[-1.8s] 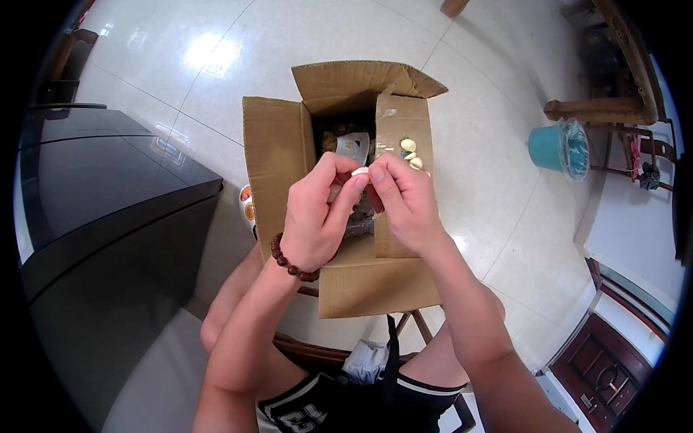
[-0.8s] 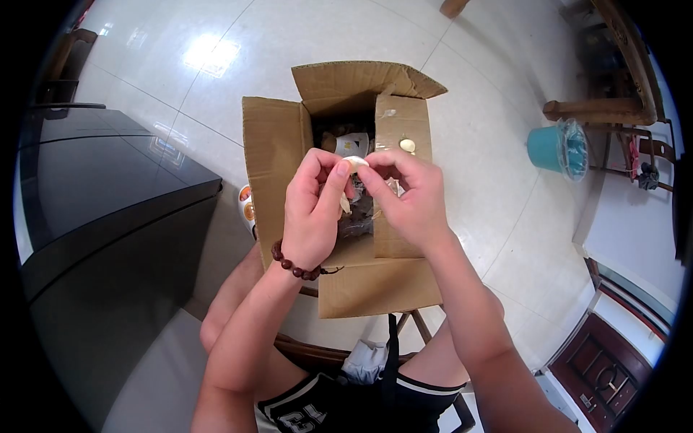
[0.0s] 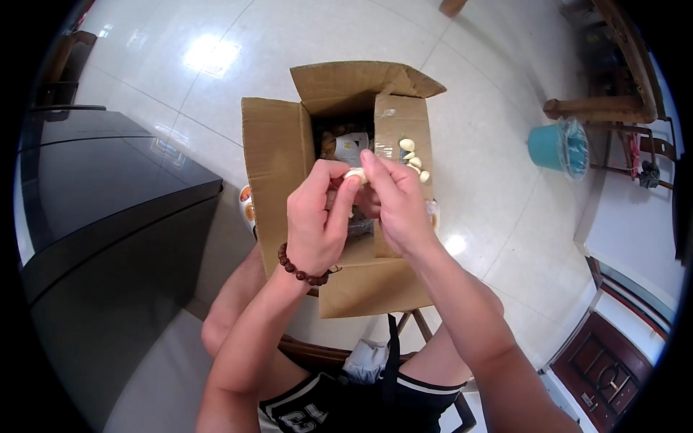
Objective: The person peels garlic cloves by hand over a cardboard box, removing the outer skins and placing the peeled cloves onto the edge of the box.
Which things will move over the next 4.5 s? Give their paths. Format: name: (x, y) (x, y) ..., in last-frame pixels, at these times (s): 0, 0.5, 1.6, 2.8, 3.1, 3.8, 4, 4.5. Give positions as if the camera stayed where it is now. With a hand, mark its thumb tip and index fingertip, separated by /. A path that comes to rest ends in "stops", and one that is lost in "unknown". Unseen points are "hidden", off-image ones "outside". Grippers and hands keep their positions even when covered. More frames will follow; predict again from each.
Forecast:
plump garlic clove: (343, 202) (343, 203) hidden (338, 209) (335, 206) (343, 222) (342, 223) (338, 216)
left hand: (354, 180)/(349, 175) (344, 166)/(348, 168) (355, 178)/(354, 167) (345, 169)/(351, 179) (342, 165)/(347, 174) (350, 167)/(363, 193) (348, 168)/(362, 195) (349, 167)/(352, 190)
right hand: (369, 152)/(364, 191) (369, 168)/(366, 167) (371, 176)/(370, 167) (367, 184)/(376, 176) (357, 185)/(367, 173) (362, 187)/(366, 179) (364, 181)/(362, 172) (376, 175)/(373, 168)

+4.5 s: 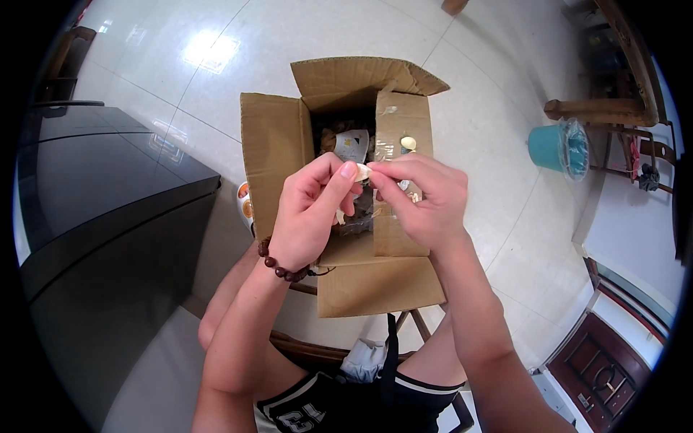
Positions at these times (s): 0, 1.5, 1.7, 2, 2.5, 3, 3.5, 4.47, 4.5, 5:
small garlic clove: (362, 171) (409, 139) (417, 156) (411, 154) hidden hidden hidden (408, 152) (408, 152) hidden
plump garlic clove: (339, 216) (348, 197) (354, 179) (366, 180) (364, 162) (350, 158) (357, 156) (348, 165) (348, 165) (351, 150)
left hand: (351, 165)/(353, 189) (353, 166)/(362, 169) (353, 172)/(366, 164) (362, 184)/(364, 165) (346, 154)/(362, 161) (349, 163)/(357, 155) (353, 165)/(363, 146) (352, 176)/(342, 151) (352, 176)/(342, 153) (350, 166)/(345, 139)
right hand: (378, 174)/(376, 167) (415, 148)/(414, 136) (424, 157)/(426, 151) (416, 159)/(419, 150) (360, 172)/(359, 151) (369, 156)/(359, 150) (385, 146)/(383, 130) (370, 165)/(367, 166) (367, 171)/(365, 173) (366, 158)/(364, 147)

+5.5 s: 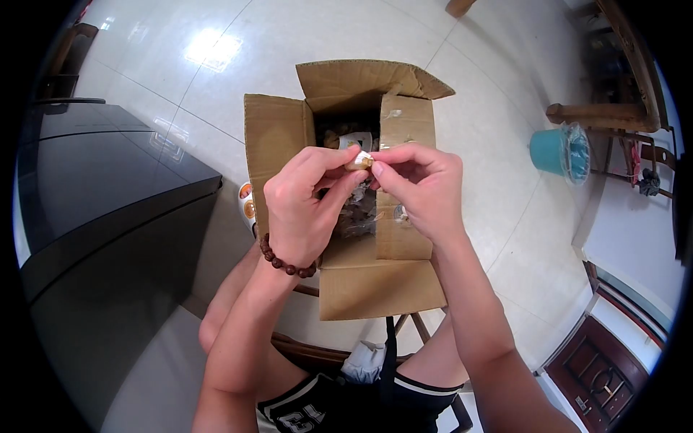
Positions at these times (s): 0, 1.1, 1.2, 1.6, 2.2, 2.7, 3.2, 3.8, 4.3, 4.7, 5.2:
plump garlic clove: (361, 161) (344, 151) (350, 155) (353, 161) (333, 145) (350, 153) (348, 158) (361, 182) (354, 167) stops
left hand: (357, 173)/(354, 151) (344, 159)/(337, 137) (351, 167)/(343, 145) (357, 174)/(346, 160) (320, 143)/(326, 131) (347, 156)/(346, 144) (334, 154)/(352, 141) (357, 179)/(362, 164) (355, 175)/(353, 157) (358, 176)/(355, 159) (359, 174)/(367, 155)
right hand: (375, 166)/(371, 159) (372, 169)/(370, 156) (369, 165)/(367, 149) (372, 165)/(374, 161) (362, 182)/(369, 176) (370, 165)/(369, 160) (377, 161)/(376, 163) (399, 144)/(399, 147) (370, 167)/(366, 157) (371, 162)/(370, 160) (374, 159)/(378, 160)

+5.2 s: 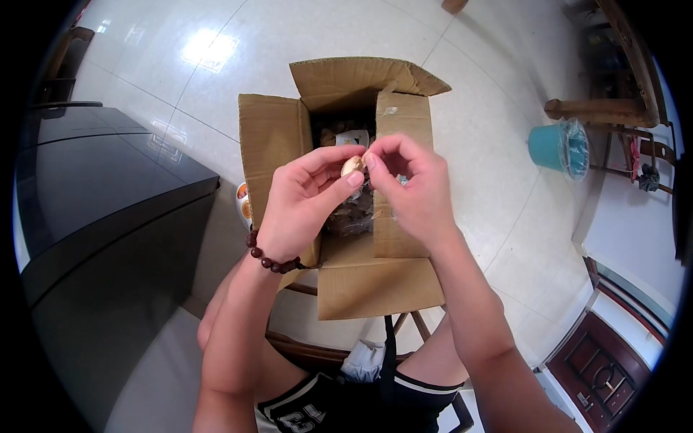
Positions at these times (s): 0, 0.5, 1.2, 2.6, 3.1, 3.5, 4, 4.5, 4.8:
plump garlic clove: (352, 168) (342, 161) (350, 168) (350, 166) (332, 148) (366, 164) (364, 164) (365, 161) (353, 153)
left hand: (353, 172)/(361, 153) (347, 170)/(347, 143) (360, 180)/(353, 154) (344, 163)/(352, 150) (324, 149)/(331, 136) (351, 170)/(357, 152) (353, 173)/(358, 151) (357, 175)/(363, 150) (347, 161)/(350, 134)
right hand: (368, 157)/(373, 158) (373, 165)/(370, 161) (363, 168)/(372, 168) (367, 171)/(372, 165) (368, 194)/(363, 184) (370, 172)/(361, 152) (372, 177)/(370, 156) (378, 162)/(381, 157) (379, 157)/(381, 154)

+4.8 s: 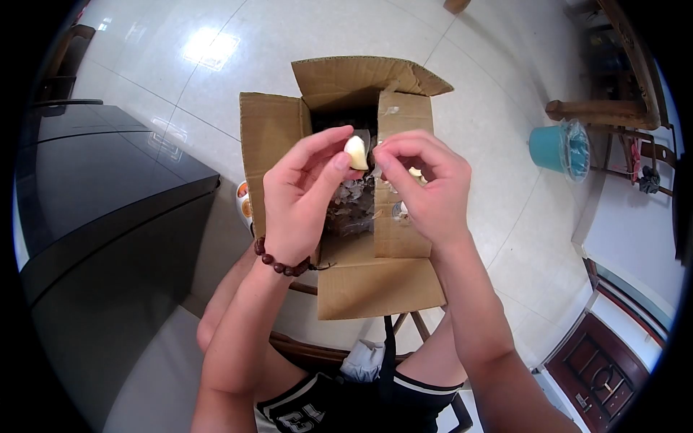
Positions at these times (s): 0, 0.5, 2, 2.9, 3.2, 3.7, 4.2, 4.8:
plump garlic clove: (355, 153) (361, 161) (363, 159) (361, 163) (366, 165) (347, 151) (355, 172) (358, 175)
left hand: (349, 161)/(352, 134) (355, 169)/(357, 144) (364, 174)/(362, 143) (356, 177)/(360, 150) (360, 176)/(366, 154) (338, 159)/(346, 137) (363, 181)/(356, 162) (361, 183)/(356, 164)
right hand: (382, 157)/(383, 154) (369, 170)/(365, 150) (376, 155)/(375, 141) (372, 169)/(379, 162) (377, 173)/(386, 166) (382, 199)/(381, 193) (373, 179)/(374, 169) (368, 176)/(376, 170)

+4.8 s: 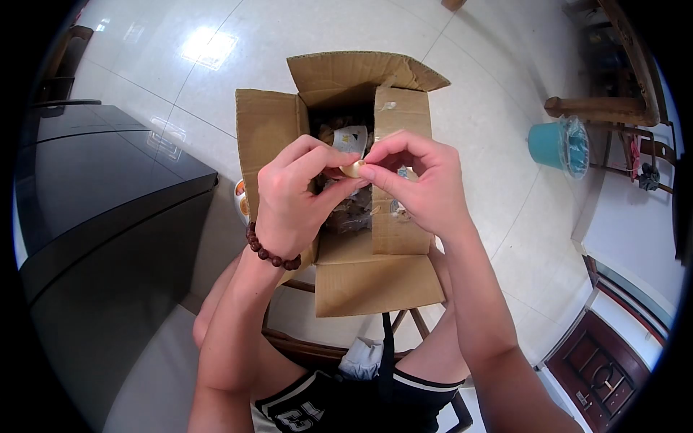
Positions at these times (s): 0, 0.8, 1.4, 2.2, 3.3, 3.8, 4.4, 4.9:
plump garlic clove: (353, 169) (354, 157) (336, 152) (366, 173) (357, 170) (360, 165) (353, 159) (353, 158)
left hand: (356, 177)/(351, 157) (347, 163)/(353, 150) (322, 146)/(333, 134) (344, 170)/(356, 156) (338, 165)/(353, 151) (338, 168)/(348, 144) (331, 164)/(338, 142) (338, 164)/(340, 140)
right hand: (363, 169)/(371, 163) (374, 179)/(380, 173) (372, 190)/(374, 177) (363, 189)/(363, 161) (364, 178)/(368, 148) (359, 179)/(363, 150) (368, 170)/(371, 155) (373, 166)/(374, 158)

